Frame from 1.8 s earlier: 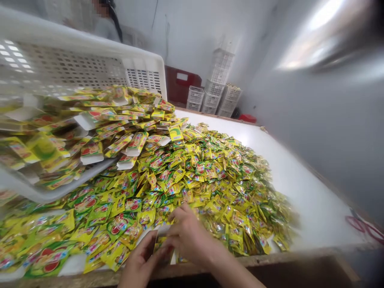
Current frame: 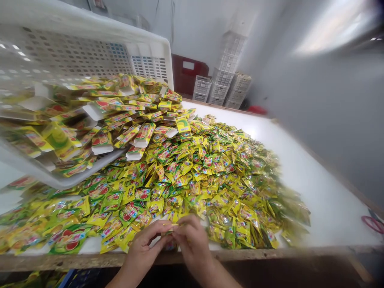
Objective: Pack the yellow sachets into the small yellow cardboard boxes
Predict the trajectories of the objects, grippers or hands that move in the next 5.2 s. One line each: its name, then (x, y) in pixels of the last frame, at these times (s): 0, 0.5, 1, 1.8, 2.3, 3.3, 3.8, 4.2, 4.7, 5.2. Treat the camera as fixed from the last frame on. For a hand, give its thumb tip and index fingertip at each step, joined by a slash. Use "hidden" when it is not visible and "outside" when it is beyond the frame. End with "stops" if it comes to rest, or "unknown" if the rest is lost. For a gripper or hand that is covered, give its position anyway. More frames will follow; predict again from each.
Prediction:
small yellow cardboard box: (144, 134) (144, 134) (144, 134) (139, 139) (117, 197) (162, 232) (160, 234) (169, 233) (165, 237) (170, 233)
bunch of yellow sachets: hidden (186, 199) (185, 211) (183, 220) (187, 235) (167, 216) (169, 214) hidden hidden hidden
right hand: (180, 234)/(173, 231) (185, 198)/(187, 193) (191, 211)/(192, 209) (192, 224)/(181, 219) (198, 231)/(192, 226) (173, 222)/(169, 218) (169, 225)/(165, 229) (182, 219)/(179, 214) (175, 223)/(171, 221) (178, 228)/(176, 223)

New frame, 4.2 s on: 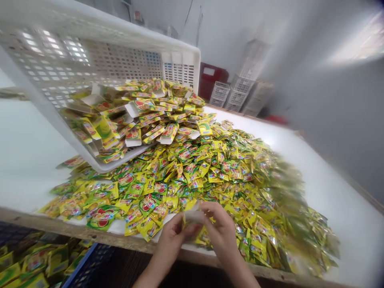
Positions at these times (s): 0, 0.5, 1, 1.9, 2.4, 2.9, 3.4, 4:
small yellow cardboard box: (191, 226) (188, 229) (193, 228) (199, 228) (198, 229) (194, 227) (194, 229) (194, 231)
left hand: (194, 226)/(196, 216) (183, 223)/(186, 214) (187, 230)/(193, 221) (188, 235)/(193, 223) (188, 236)/(194, 223) (184, 230)/(190, 221) (188, 230)/(190, 217) (187, 232)/(189, 223)
right hand: (201, 217)/(198, 212) (194, 219)/(190, 217) (196, 225)/(194, 220) (199, 227)/(196, 224) (206, 226)/(200, 226) (199, 222)/(194, 223) (196, 224)/(193, 223) (198, 223)/(195, 227)

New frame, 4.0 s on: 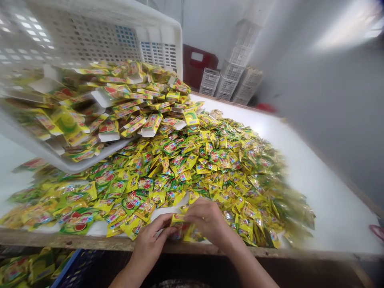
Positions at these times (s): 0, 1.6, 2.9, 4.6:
small yellow cardboard box: (151, 125) (151, 125) (151, 125) (147, 175)
bunch of yellow sachets: hidden (207, 215) (197, 224) (203, 203)
left hand: (175, 226)/(177, 217) (185, 238)/(194, 233) (191, 229)/(195, 220) (147, 184)/(139, 163)
right hand: (185, 217)/(182, 222) (206, 215)/(205, 205) (202, 227)/(199, 226) (202, 207)/(202, 205)

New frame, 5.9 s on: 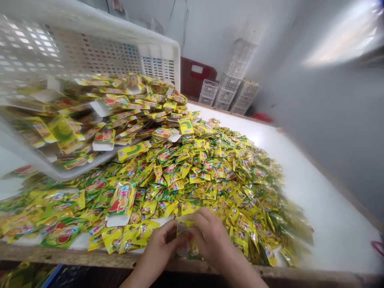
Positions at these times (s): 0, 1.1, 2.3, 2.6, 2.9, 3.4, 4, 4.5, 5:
small yellow cardboard box: (122, 202) (122, 202) (122, 202) (122, 202) (122, 202) (122, 202) (119, 205) (180, 223) (183, 235)
bunch of yellow sachets: hidden hidden (205, 238) (196, 237) (202, 232) (186, 239) (182, 242) (191, 210) (189, 215)
right hand: (194, 224)/(187, 223) (192, 233)/(191, 232) (210, 248)/(211, 243) (201, 241)/(198, 238) (211, 229)/(208, 225) (185, 246)/(184, 233) (182, 242)/(183, 244) (190, 212)/(187, 209) (187, 225)/(185, 229)

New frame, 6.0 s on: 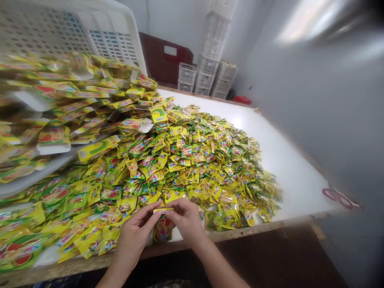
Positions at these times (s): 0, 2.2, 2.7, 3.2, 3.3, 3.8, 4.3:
small yellow cardboard box: (98, 149) (98, 149) (78, 143) (143, 204) (156, 216) (170, 220) (169, 223)
bunch of yellow sachets: hidden (185, 217) (177, 213) (180, 191) (176, 189) (177, 197) (171, 203)
left hand: (159, 214)/(160, 204) (175, 220)/(179, 213) (85, 143)/(90, 149) unknown
right hand: (164, 212)/(165, 208) (185, 221)/(186, 215) (183, 212)/(181, 212) (177, 189)/(180, 186) (176, 190)/(177, 187) (180, 196)/(175, 195) (185, 210)/(172, 206)

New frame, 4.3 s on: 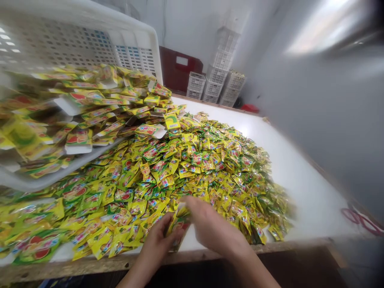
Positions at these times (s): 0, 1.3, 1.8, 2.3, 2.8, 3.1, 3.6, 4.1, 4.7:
small yellow cardboard box: (151, 130) (151, 130) (151, 130) (151, 130) (151, 130) (151, 130) (151, 130) (149, 130) (189, 216)
bunch of yellow sachets: hidden hidden hidden (203, 200) (205, 214) (195, 218) (195, 221) (187, 245) (208, 199)
left hand: (184, 228)/(184, 218) (175, 220)/(176, 213) (175, 231)/(178, 225) unknown
right hand: (195, 218)/(184, 212) (184, 217)/(181, 217) (181, 230)/(182, 226) (204, 200)/(206, 188) (204, 211)/(206, 212) (200, 215)/(199, 215) (192, 224)/(191, 219) (197, 246)/(188, 238) (207, 201)/(206, 198)

